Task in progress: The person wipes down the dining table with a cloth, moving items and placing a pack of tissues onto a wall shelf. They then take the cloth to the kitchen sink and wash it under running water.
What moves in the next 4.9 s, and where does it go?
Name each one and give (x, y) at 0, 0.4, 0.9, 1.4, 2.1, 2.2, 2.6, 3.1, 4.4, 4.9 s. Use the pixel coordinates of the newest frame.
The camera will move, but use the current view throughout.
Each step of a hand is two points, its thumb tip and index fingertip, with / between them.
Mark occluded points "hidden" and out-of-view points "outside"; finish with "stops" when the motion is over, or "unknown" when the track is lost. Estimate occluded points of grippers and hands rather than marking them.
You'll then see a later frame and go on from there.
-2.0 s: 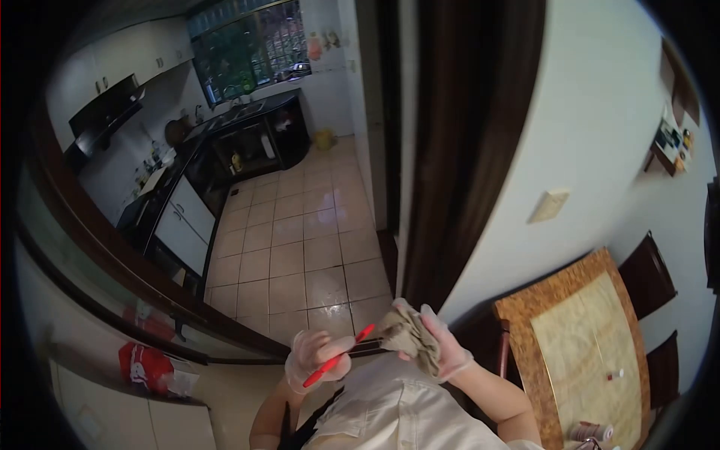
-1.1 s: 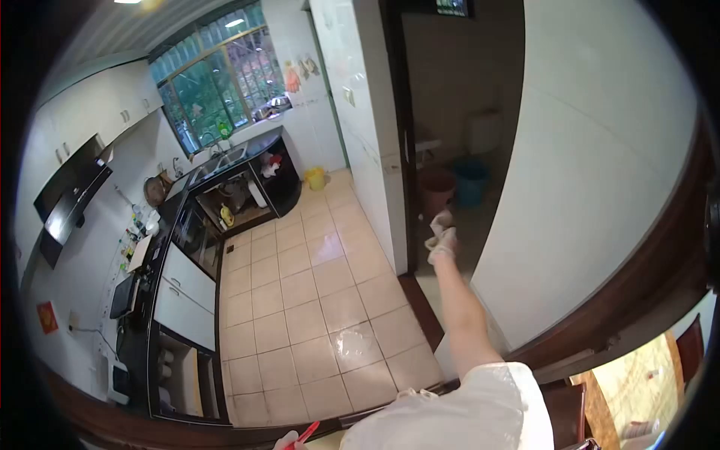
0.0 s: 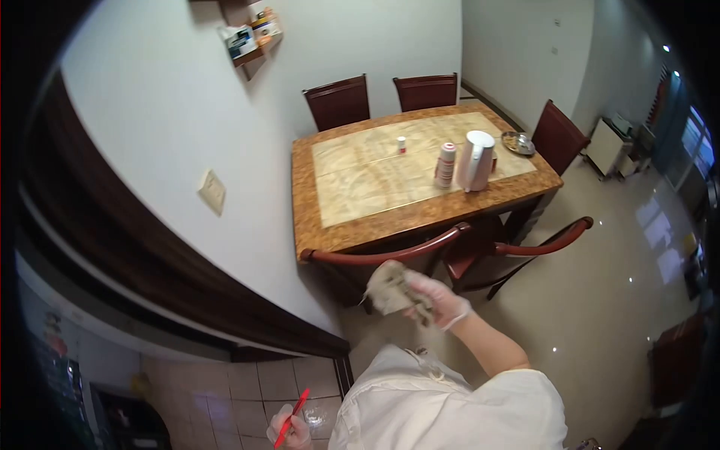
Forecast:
grey-beige cleaning cloth: (394, 290) (537, 224) (450, 243) (450, 238) (400, 179) (363, 178) (316, 194) (294, 218) (330, 223) (350, 210)
red toothbrush: (291, 418) (405, 303) (337, 277) (316, 261) (314, 240) (314, 234) (313, 228) (312, 238) (297, 201) (332, 215)
left hand: (291, 414)/(284, 411) (392, 310)/(394, 303) (336, 284)/(336, 279) (321, 270)/(320, 267) (321, 255)/(320, 252) (322, 248)/(319, 247) (320, 242)/(318, 242) (319, 251)/(318, 250) (310, 246)/(286, 233) (308, 270)/(285, 258)
right hand: (411, 276)/(394, 277) (550, 214)/(538, 210) (446, 240)/(448, 222) (444, 224)/(445, 216) (389, 184)/(390, 179) (356, 183)/(355, 180) (323, 192)/(321, 195) (302, 225)/(296, 223) (314, 217)/(320, 226) (344, 219)/(347, 218)

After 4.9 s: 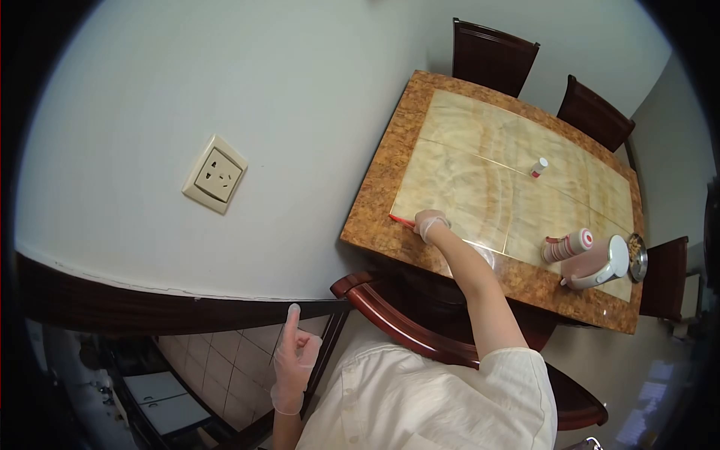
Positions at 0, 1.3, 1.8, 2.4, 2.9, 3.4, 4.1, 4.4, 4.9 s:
grey-beige cleaning cloth: (432, 222) (193, 378) (180, 295) (136, 262) (129, 240) (86, 282) (85, 294) (87, 289) (80, 300)
red toothbrush: (405, 222) (225, 363) hidden hidden hidden hidden hidden hidden hidden
left hand: (314, 341)/(294, 310) (218, 417)/(210, 404) (174, 370)/(170, 362) (125, 315)/(125, 312) (104, 298)/(104, 296) (92, 309)/(93, 309) (83, 309)/(84, 308) (80, 308)/(82, 307) (77, 302)/(80, 301)
right hand: (418, 229)/(423, 226) (185, 375)/(183, 357) (174, 287)/(175, 284) (134, 254)/(134, 257) (126, 236)/(128, 235) (84, 278)/(85, 280) (85, 294)/(85, 294) (87, 291)/(89, 291) (80, 299)/(80, 299)

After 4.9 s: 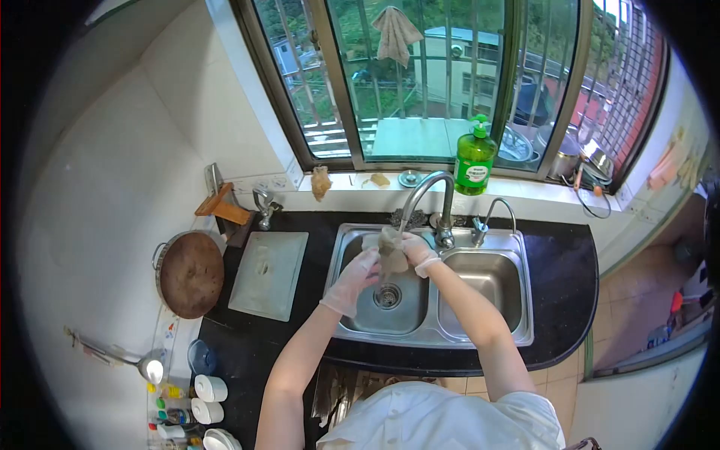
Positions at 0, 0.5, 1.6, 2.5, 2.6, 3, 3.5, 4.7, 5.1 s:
grey-beige cleaning cloth: (388, 252) (394, 240) (399, 241) (398, 247) (394, 241) (399, 250) (399, 247) (402, 254) (403, 253)
left hand: (376, 251)/(381, 253) (391, 230)/(404, 236) (401, 243)/(408, 238) (393, 235)/(401, 236) (392, 230)/(402, 235) (383, 230)/(394, 236) (393, 234)/(405, 235) (398, 240)/(399, 234) (402, 239)/(402, 221)
right hand: (388, 242)/(384, 237) (391, 243)/(387, 240) (396, 241)/(393, 237) (398, 240)/(393, 231) (396, 242)/(393, 227) (400, 234)/(396, 229) (397, 258)/(391, 244) (402, 234)/(402, 231) (394, 228)/(393, 223)

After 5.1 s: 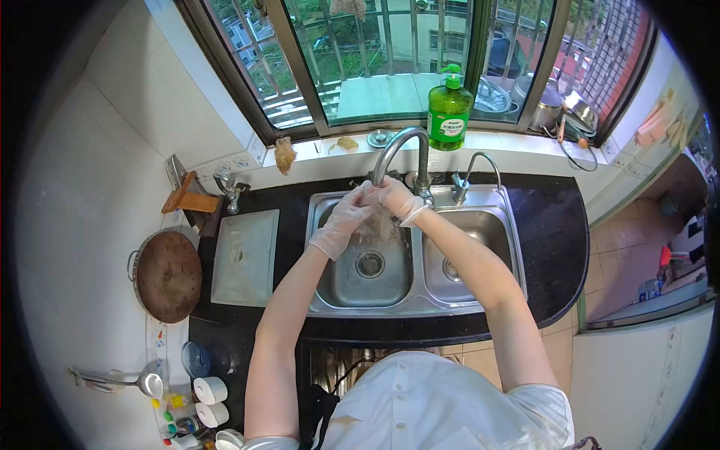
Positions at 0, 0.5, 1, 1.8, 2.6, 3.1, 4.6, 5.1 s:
left hand: (375, 207)/(374, 186) (354, 215)/(352, 221) (363, 187)/(369, 189) (358, 206)/(375, 202) (366, 212)/(372, 210) (366, 192)/(380, 197) (373, 207)/(374, 206) (367, 207)/(366, 205)
right hand: (365, 196)/(363, 190) (385, 188)/(387, 188) (367, 198)/(366, 195) (378, 210)/(369, 200) (376, 206)/(368, 207) (373, 200)/(367, 196) (391, 209)/(390, 207) (408, 205)/(405, 206)

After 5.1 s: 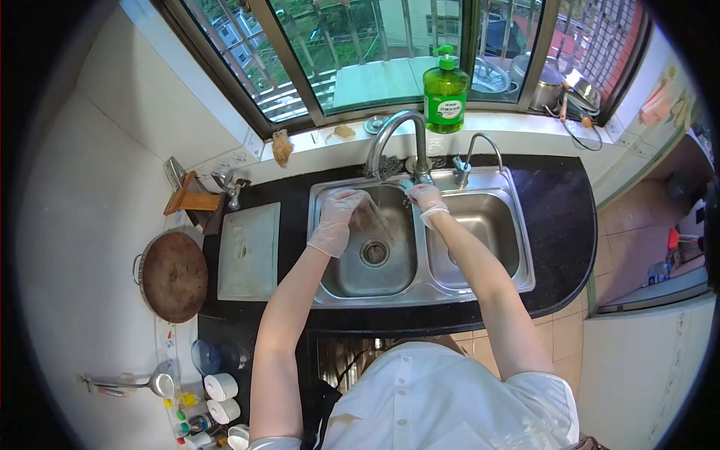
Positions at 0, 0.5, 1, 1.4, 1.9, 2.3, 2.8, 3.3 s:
grey-beige cleaning cloth: (369, 216) (373, 234) (371, 249) (386, 254) (383, 252) (385, 249) (389, 270) (396, 305)
left hand: (363, 195)/(363, 193) (355, 217)/(360, 216) (348, 219)/(379, 225) (374, 223)/(388, 233) (379, 231)/(380, 238) (376, 238)/(384, 244) (368, 260)/(367, 252) (368, 326)/(356, 316)
right hand: (408, 191)/(406, 192) (384, 217)/(373, 222) (369, 256)/(367, 242) (388, 264)/(382, 248) (381, 265)/(379, 254) (394, 247)/(386, 237) (412, 259)/(400, 247) (406, 273)/(397, 261)

